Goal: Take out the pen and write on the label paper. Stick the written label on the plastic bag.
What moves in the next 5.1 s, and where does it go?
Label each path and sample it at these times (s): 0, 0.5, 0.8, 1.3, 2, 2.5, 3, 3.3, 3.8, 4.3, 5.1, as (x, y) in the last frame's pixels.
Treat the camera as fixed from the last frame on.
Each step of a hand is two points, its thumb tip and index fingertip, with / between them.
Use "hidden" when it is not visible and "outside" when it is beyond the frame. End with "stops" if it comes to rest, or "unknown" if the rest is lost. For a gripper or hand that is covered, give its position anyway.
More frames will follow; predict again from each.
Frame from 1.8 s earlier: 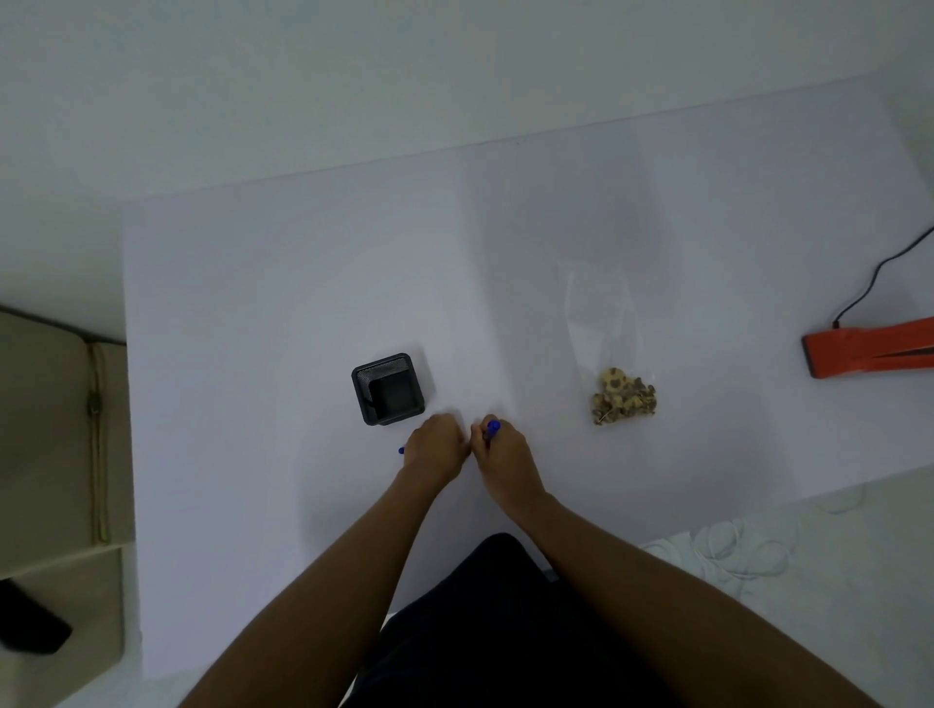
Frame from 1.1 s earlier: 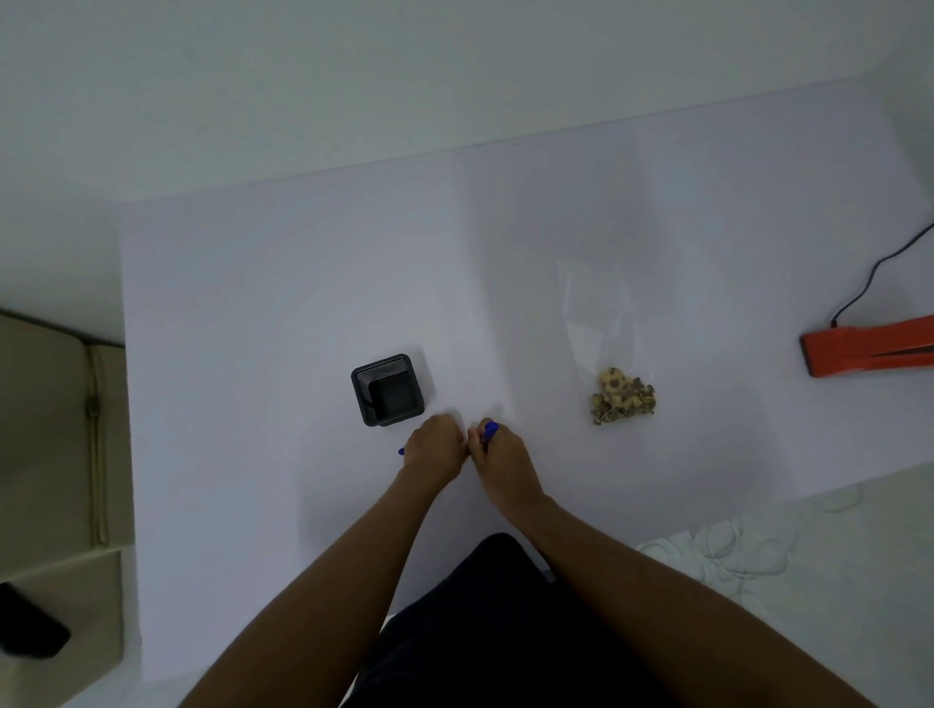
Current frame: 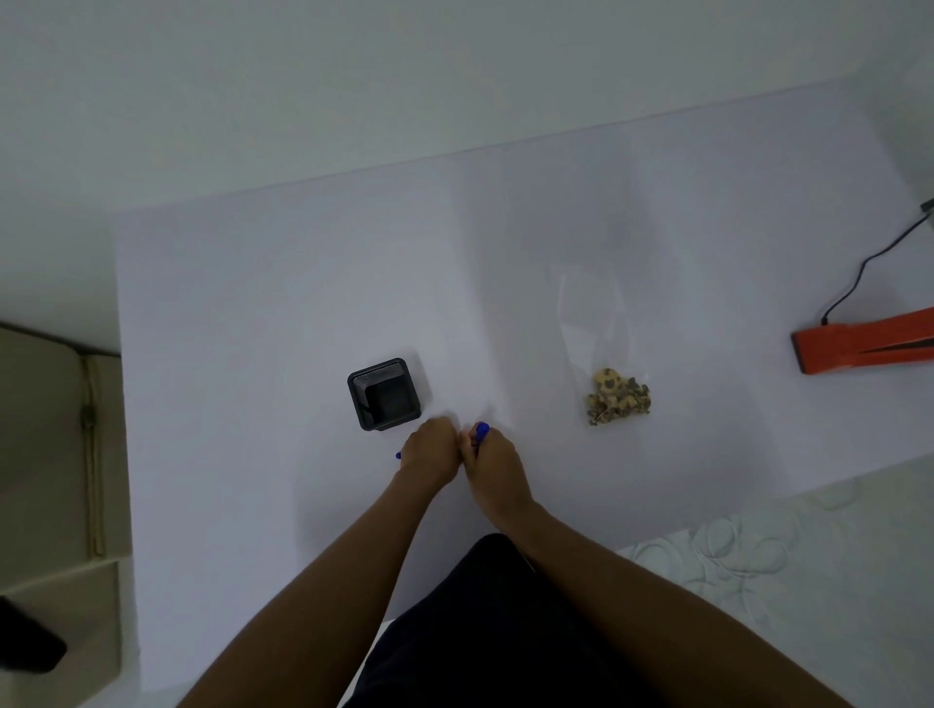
blue marker pen: (479, 436) (486, 437) (491, 435) (492, 436) (494, 404) (486, 377) (494, 368) (478, 368) (358, 356) (380, 399) (356, 273)
blue pen cap: (398, 455) (398, 456) (399, 455) (397, 443) (393, 421) (393, 402) (395, 397) (397, 392) (303, 359) (318, 308) (334, 252)
black mesh pen holder: (384, 394) (384, 394) (384, 394) (384, 394) (384, 394) (384, 394) (384, 394) (384, 394) (384, 394) (382, 393) (366, 272)
left hand: (445, 448)/(449, 452) (463, 441)/(452, 459) (463, 444)/(452, 455) (448, 447)/(438, 444) (375, 426)/(395, 418) (370, 403)/(394, 395) (371, 396)/(397, 392) (374, 391)/(402, 394) (273, 348)/(290, 364) (351, 377)/(347, 398) (371, 292)/(336, 274)
right hand: (465, 436)/(466, 453) (475, 434)/(473, 452) (481, 432)/(477, 453) (476, 431)/(474, 450) (469, 374)/(440, 404) (453, 342)/(422, 378) (465, 332)/(432, 373) (444, 337)/(413, 379) (434, 320)/(412, 350) (407, 386)/(409, 391) (407, 284)/(405, 284)

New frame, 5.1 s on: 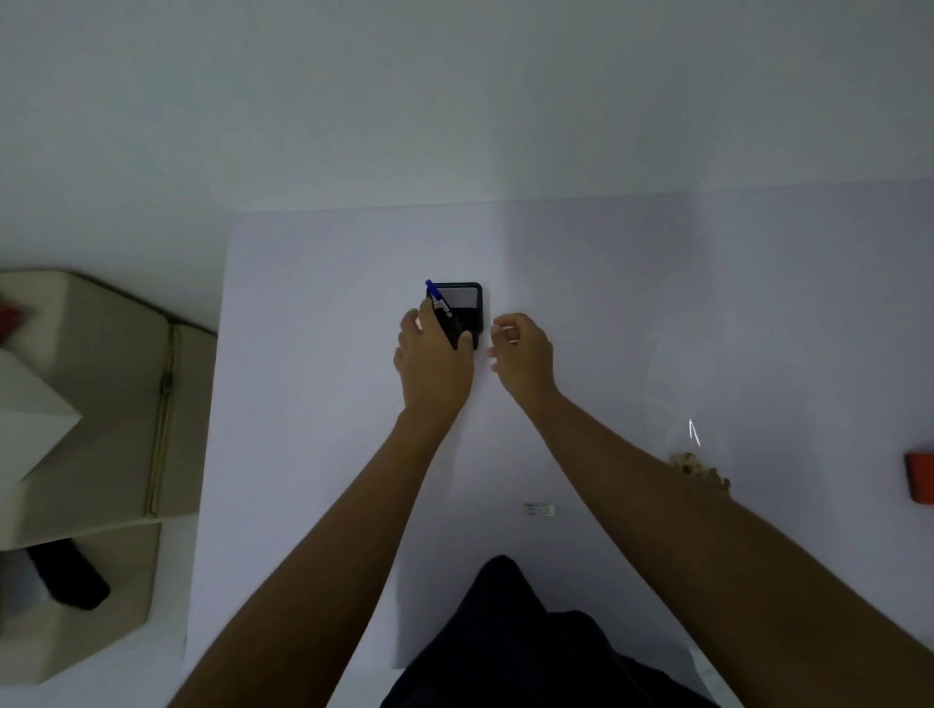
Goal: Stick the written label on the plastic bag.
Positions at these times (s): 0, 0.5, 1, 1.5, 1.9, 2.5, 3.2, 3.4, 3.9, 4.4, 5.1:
small white label: (540, 509) (548, 511) (556, 513) (607, 493) (697, 444) (703, 431) (699, 435) (696, 437) stops
left hand: (463, 337)/(431, 312) (561, 514)/(539, 511) (539, 504)/(534, 517) (578, 499)/(583, 492) (654, 442)/(638, 426) (676, 427)/(674, 448) (670, 437)/(681, 450) (668, 436)/(673, 451) (663, 436)/(664, 451) (662, 440)/(659, 449) (673, 431)/(652, 432)
right hand: (497, 331)/(494, 329) (580, 512)/(574, 497) (564, 527)/(555, 498) (605, 470)/(584, 489) (679, 443)/(673, 440) (697, 435)/(698, 445) (691, 434)/(699, 446) (693, 437)/(705, 447) (687, 436)/(712, 440) stops

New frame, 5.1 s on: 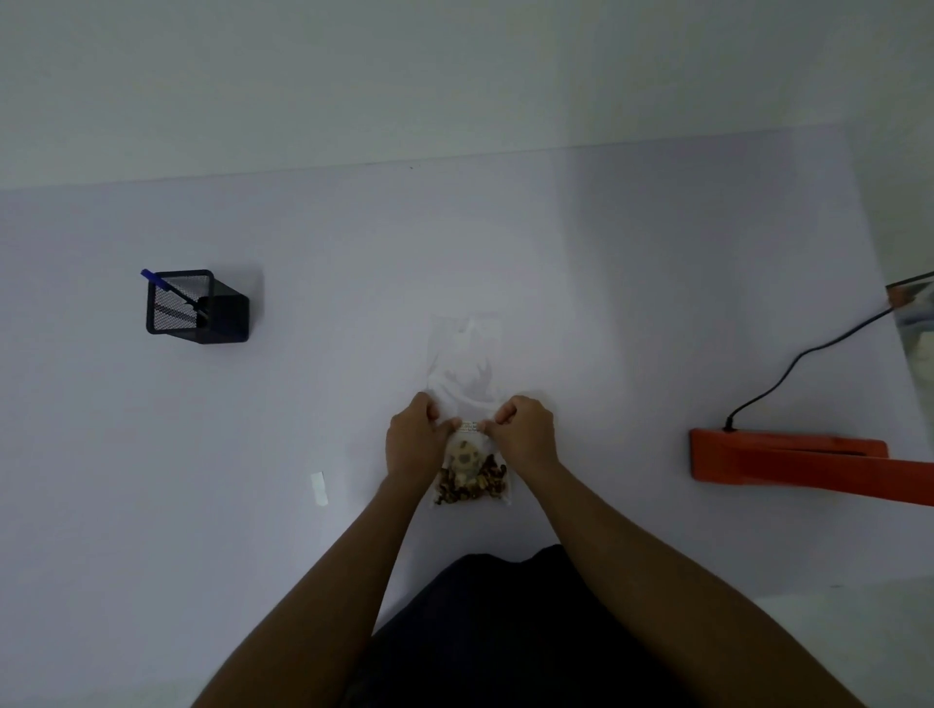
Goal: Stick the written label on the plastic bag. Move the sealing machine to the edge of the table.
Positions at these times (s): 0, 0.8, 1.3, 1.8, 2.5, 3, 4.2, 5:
small white label: (470, 426) (469, 426) (468, 427) (468, 425) (465, 427) (456, 317) (453, 295) (453, 295)
clear plastic bag of snacks: (470, 445) (470, 445) (470, 445) (470, 445) (469, 447) (461, 337) (454, 319) (454, 319)
orange heat sealing machine: (803, 461) (803, 461) (803, 461) (803, 461) (803, 461) (803, 461) (803, 461) (787, 349)
left hand: (458, 420)/(433, 423) (450, 416)/(437, 421) (451, 427)/(437, 422) (456, 416)/(432, 420) (433, 450)/(417, 453) (432, 356)/(416, 338) (756, 480)/(704, 452) (802, 332)/(711, 355)
right hand: (477, 426)/(500, 428) (488, 421)/(503, 419) (490, 421)/(502, 419) (480, 417)/(496, 417) (514, 457)/(518, 453) (502, 357)/(500, 347) (766, 534)/(760, 527) (817, 397)/(834, 356)

